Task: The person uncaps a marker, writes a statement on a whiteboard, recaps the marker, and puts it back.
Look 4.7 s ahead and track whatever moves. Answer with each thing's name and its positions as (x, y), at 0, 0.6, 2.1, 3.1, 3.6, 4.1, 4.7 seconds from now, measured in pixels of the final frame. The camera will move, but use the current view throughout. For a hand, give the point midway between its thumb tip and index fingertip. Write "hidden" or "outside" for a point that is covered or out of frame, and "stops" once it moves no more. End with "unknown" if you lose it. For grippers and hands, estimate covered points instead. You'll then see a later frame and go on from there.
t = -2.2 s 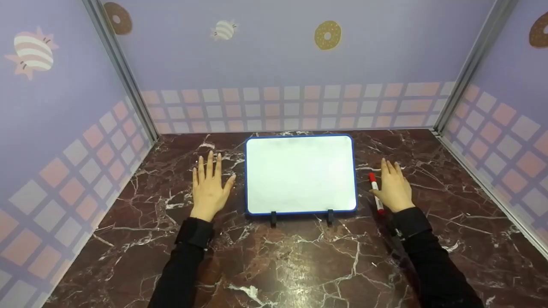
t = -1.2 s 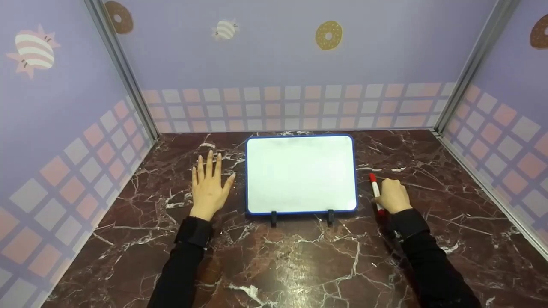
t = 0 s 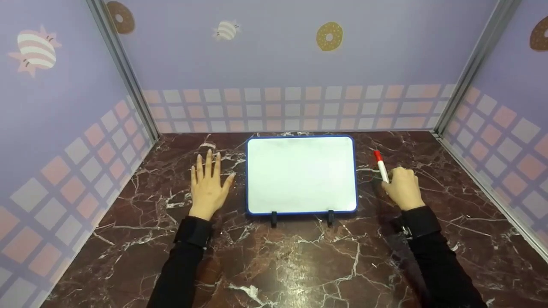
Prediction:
white marker with red end: (385, 176) (363, 168) (310, 202) (311, 197) (317, 191) stops
red marker cap: (378, 156) (344, 149) (290, 202) (287, 198) (265, 178) (235, 167) (218, 185)
right hand: (382, 177) (364, 167) (314, 199) (317, 194) (323, 189) stops

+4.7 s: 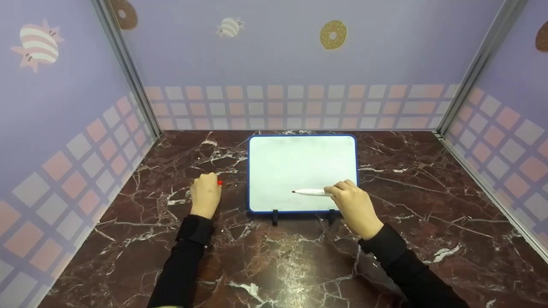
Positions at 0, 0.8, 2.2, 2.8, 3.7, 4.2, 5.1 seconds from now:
white marker with red end: (318, 192) (317, 193) (310, 200) (307, 205) (315, 196) (318, 199) (330, 175)
red marker cap: (220, 182) (221, 197) (222, 202) stops
left hand: (215, 181) (214, 192) (294, 196) (297, 204) (296, 196) (299, 200) (249, 153)
right hand: (324, 189) (325, 190) (316, 197) (312, 200) (316, 191) (309, 195) (324, 167)

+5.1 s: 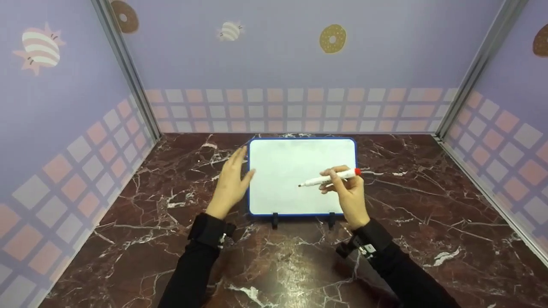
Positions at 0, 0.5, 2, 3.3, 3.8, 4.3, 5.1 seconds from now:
white marker with red end: (330, 178) (303, 171) (288, 180) (290, 180) (291, 176) (291, 182) (296, 183)
left hand: (249, 156) (245, 171) stops
right hand: (324, 170) (292, 163) (276, 174) (278, 174) (278, 168) (281, 176) (284, 176)

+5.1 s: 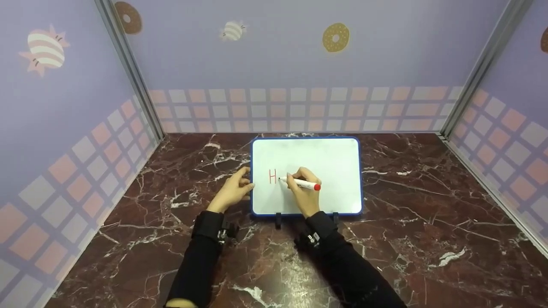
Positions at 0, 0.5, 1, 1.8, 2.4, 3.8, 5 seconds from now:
white marker with red end: (300, 182) (302, 183) (300, 182) (310, 177) (308, 176) (314, 174) (317, 176)
right hand: (287, 176) (291, 176) (285, 175) (296, 170) (292, 168) (298, 166) (304, 171)

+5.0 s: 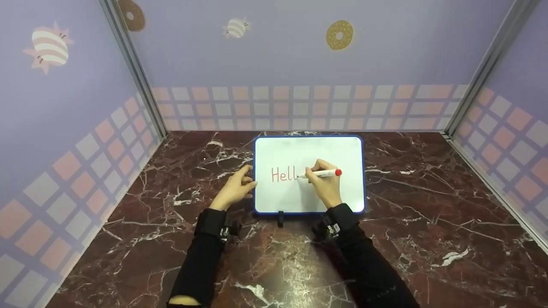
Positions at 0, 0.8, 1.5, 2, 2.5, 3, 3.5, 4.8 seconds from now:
white marker with red end: (319, 175) (322, 173) (322, 174) (334, 170) (340, 174) (337, 174) (340, 174) (348, 171)
right hand: (307, 170) (311, 168) (310, 169) (323, 165) (327, 167) (323, 168) (328, 169) (337, 165)

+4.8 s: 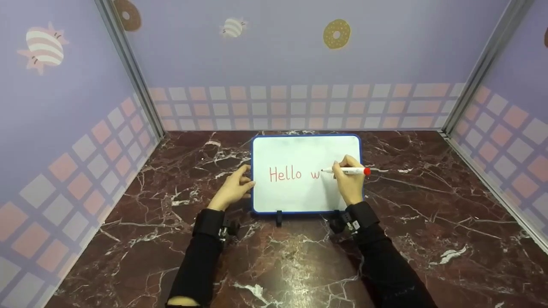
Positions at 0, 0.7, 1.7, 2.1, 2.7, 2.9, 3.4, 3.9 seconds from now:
white marker with red end: (346, 170) (348, 171) (354, 170) (353, 170) (355, 168) (358, 169) stops
right hand: (335, 164) (339, 166) (343, 165) (343, 166) (345, 163) stops

